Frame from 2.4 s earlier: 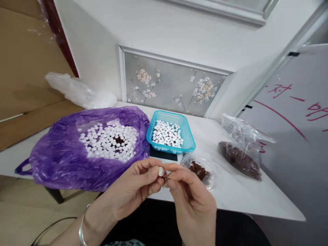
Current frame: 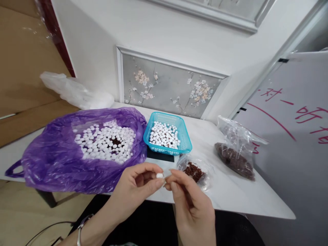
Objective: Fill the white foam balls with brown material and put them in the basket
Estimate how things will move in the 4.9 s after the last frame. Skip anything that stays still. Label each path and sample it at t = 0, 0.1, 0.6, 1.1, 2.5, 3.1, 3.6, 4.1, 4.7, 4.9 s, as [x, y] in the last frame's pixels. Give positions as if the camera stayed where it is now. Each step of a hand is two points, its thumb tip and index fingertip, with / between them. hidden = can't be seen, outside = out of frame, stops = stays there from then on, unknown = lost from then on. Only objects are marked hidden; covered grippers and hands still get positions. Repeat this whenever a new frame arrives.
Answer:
white foam ball: [160, 176] [159, 177] [158, 176] [158, 178] [156, 155] hidden hidden hidden hidden hidden
white foam ball: hidden hidden hidden hidden hidden hidden hidden [149, 148] [170, 173] [171, 177]
small brown piece: hidden hidden hidden hidden hidden hidden hidden [190, 166] [183, 182] [180, 183]
left hand: [165, 180]/[164, 174] [163, 181]/[162, 176] [164, 183]/[162, 177] [164, 183]/[164, 177] [159, 151]/[161, 150] [127, 132]/[126, 132] [121, 134]/[121, 135] [149, 150]/[150, 145] [170, 172]/[172, 170] [171, 175]/[173, 173]
right hand: [175, 184]/[169, 175] [179, 185]/[174, 173] [179, 184]/[173, 175] [179, 185]/[172, 178] [201, 176]/[195, 170] [190, 173]/[186, 176] [193, 171]/[193, 176] [194, 171]/[191, 168] [187, 186]/[189, 182] [184, 185]/[184, 178]

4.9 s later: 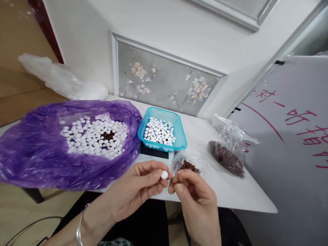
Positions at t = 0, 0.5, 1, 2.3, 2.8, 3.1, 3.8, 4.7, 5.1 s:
white foam ball: [164, 175] [162, 176] [161, 180] [158, 174] [155, 171] hidden hidden hidden hidden
white foam ball: hidden hidden hidden hidden hidden hidden hidden [130, 153] [147, 162]
small brown piece: [173, 181] [172, 180] [164, 186] [157, 177] hidden hidden hidden hidden hidden
left hand: [164, 173]/[167, 171] [162, 177]/[164, 172] [162, 181]/[163, 176] [159, 174]/[164, 173] [161, 175]/[159, 170] [169, 128]/[166, 120] [109, 149]/[113, 153] [133, 157]/[133, 153] [149, 167]/[150, 160]
right hand: [177, 184]/[178, 176] [177, 183]/[174, 183] [168, 187]/[167, 195] [178, 178]/[173, 174] [172, 185]/[165, 181] [192, 172]/[185, 168] [187, 170]/[181, 171] [188, 165]/[187, 167] [191, 168]/[187, 165]

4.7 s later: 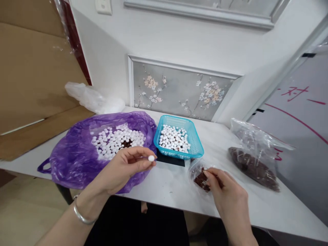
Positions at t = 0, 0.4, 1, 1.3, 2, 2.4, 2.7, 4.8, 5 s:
white foam ball: [151, 159] [168, 168] [179, 168] [187, 176] [188, 184] [187, 186] [185, 181] [174, 139] [177, 139]
small brown piece: [203, 169] [204, 170] [182, 210] [204, 196] [192, 189] [190, 189] [186, 185] hidden hidden
left hand: [154, 163]/[153, 159] [169, 172]/[169, 165] [183, 170]/[181, 166] [189, 178]/[189, 174] [191, 185]/[190, 183] [188, 188]/[188, 189] [185, 181]/[186, 180] [174, 141]/[174, 137] [175, 141]/[175, 138]
right hand: [207, 172]/[206, 174] [210, 175]/[206, 172] [196, 213]/[185, 203] [207, 197]/[212, 198] [198, 191]/[196, 196] [196, 192]/[194, 197] [196, 191]/[194, 184] unknown

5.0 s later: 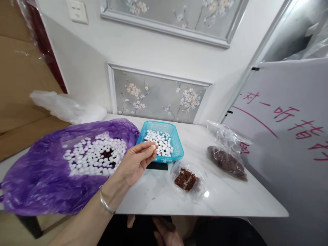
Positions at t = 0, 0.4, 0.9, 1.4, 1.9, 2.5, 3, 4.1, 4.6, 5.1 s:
white foam ball: hidden hidden hidden hidden [151, 164] [170, 178] [174, 180] [172, 186] [170, 183] [163, 181]
small brown piece: hidden hidden hidden hidden hidden hidden [187, 184] [175, 188] [170, 186] hidden
left hand: [154, 149]/[154, 145] [156, 141]/[158, 140] [136, 146]/[141, 144] [114, 163]/[118, 161] [155, 167]/[154, 162] [173, 182]/[172, 174] [177, 183]/[176, 177] [174, 186]/[174, 185] [171, 180]/[172, 182] [165, 181]/[166, 181]

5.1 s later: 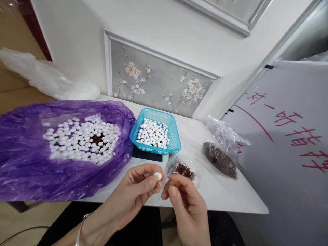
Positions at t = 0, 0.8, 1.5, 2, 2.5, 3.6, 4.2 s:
white foam ball: [158, 176] [159, 144] hidden hidden hidden hidden hidden
white foam ball: hidden hidden hidden hidden [146, 190] [160, 191] [158, 192]
small brown piece: hidden hidden hidden hidden [170, 201] [163, 197] [161, 197]
left hand: [160, 176]/[161, 176] [161, 146]/[163, 141] [103, 150]/[110, 153] [101, 148]/[115, 141] [147, 190]/[155, 184] [163, 191]/[164, 188] [162, 192]/[162, 193]
right hand: [173, 185]/[168, 181] [185, 174]/[179, 173] [177, 173]/[175, 179] unknown

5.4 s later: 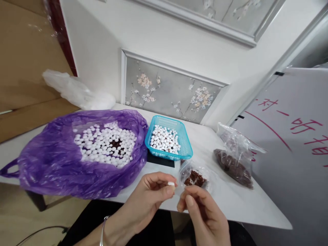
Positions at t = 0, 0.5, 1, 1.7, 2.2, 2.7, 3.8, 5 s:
white foam ball: [171, 184] [169, 158] hidden hidden hidden hidden hidden hidden
white foam ball: hidden hidden hidden hidden [176, 175] [184, 181] [183, 182] [181, 186]
small brown piece: hidden hidden hidden hidden [191, 181] [193, 183] [185, 187] [185, 187]
left hand: [178, 189]/[175, 184] [173, 161]/[172, 150] [152, 134]/[153, 124] [125, 146]/[128, 146] [178, 177]/[178, 172] [187, 181]/[188, 179] [187, 185]/[187, 184] [182, 188]/[182, 185]
right hand: [190, 196]/[186, 192] [205, 182]/[200, 179] [184, 181]/[179, 185] [185, 179]/[181, 186] [195, 183]/[196, 187] [198, 183]/[195, 184] [190, 189]/[186, 191] [191, 188]/[187, 195]

